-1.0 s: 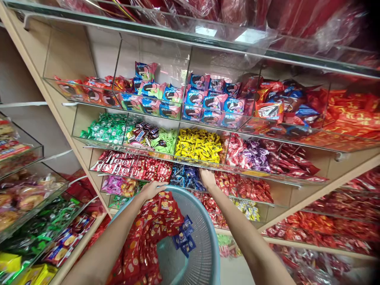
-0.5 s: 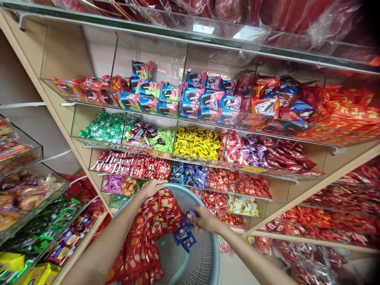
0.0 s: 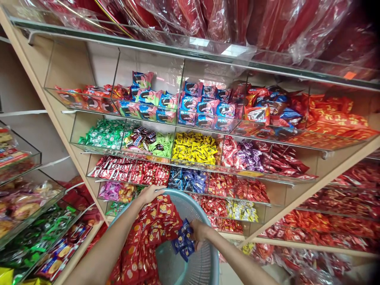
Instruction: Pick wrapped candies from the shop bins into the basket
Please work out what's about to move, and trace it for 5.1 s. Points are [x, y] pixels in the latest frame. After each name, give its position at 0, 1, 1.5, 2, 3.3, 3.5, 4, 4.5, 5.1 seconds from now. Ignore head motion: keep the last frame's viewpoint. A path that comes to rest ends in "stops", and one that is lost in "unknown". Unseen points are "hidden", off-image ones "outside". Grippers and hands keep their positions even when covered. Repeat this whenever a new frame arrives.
light blue plastic basket: [163, 252] [162, 247] [163, 250] [161, 256] [162, 249] [162, 245] [161, 242] [161, 249] [160, 254]
blue wrapped candy: hidden hidden hidden hidden hidden hidden hidden [201, 177] [186, 218]

